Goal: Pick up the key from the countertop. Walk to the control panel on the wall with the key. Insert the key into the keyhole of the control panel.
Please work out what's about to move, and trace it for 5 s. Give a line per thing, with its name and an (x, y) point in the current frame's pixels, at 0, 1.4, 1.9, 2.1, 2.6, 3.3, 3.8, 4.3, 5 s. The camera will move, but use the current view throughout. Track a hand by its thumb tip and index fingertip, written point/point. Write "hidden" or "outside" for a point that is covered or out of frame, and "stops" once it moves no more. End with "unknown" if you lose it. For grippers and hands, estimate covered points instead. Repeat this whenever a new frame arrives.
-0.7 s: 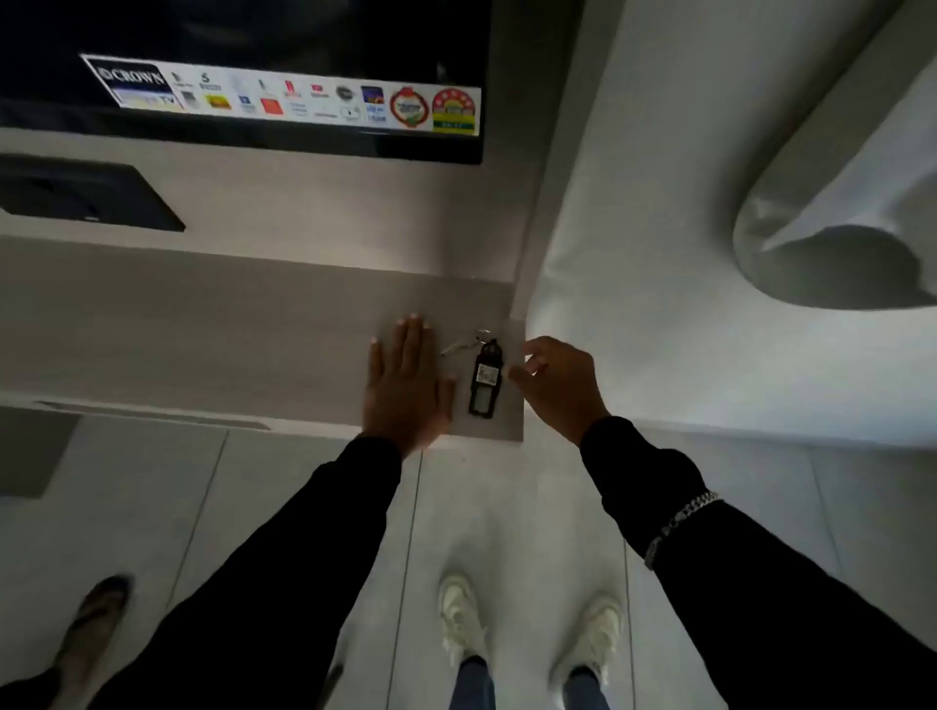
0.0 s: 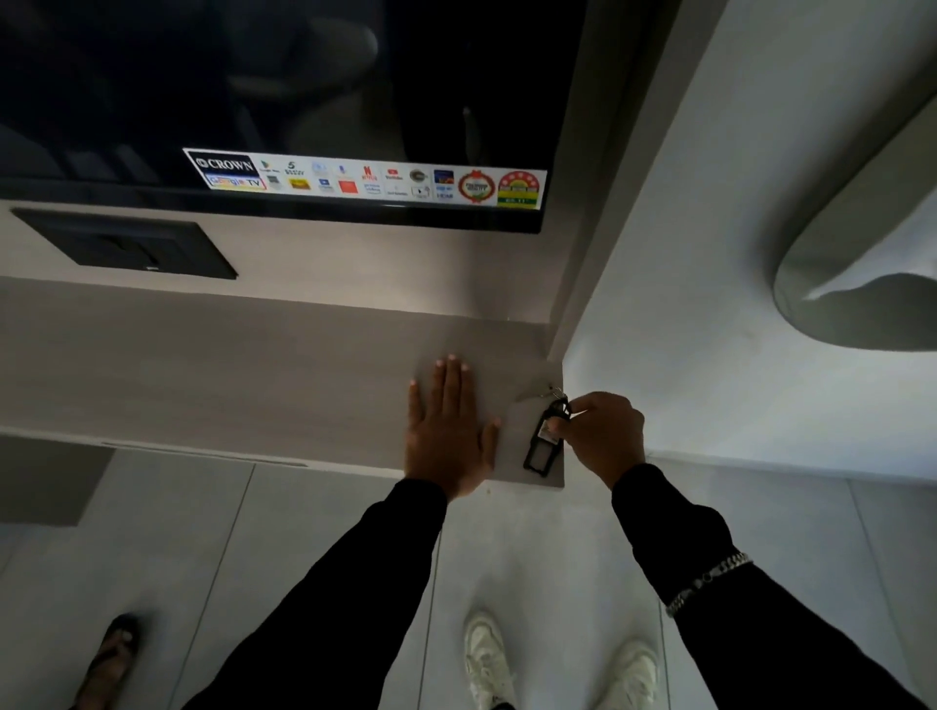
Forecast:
key with black numbered fob: (548, 433) outside outside outside hidden hidden hidden hidden hidden
left hand: (493, 418)/(461, 369) outside outside outside unknown
right hand: (548, 420)/(560, 416) outside outside outside unknown

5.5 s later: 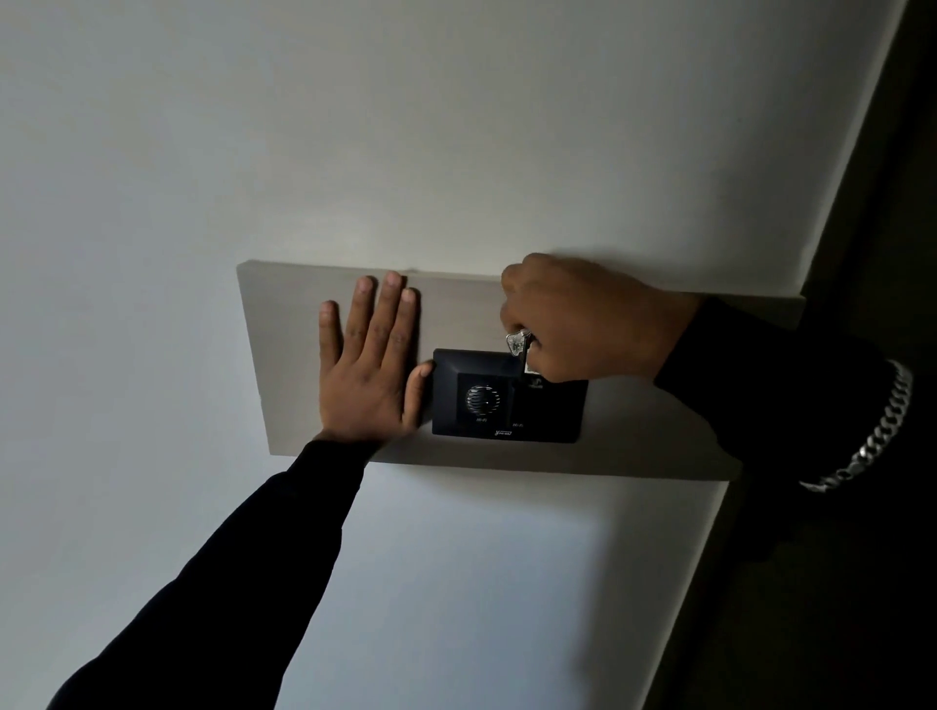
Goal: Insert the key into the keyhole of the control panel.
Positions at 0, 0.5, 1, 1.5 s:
right hand: (532, 333)/(526, 329) (537, 314)/(509, 315) (536, 300)/(525, 286) (536, 318)/(533, 315)

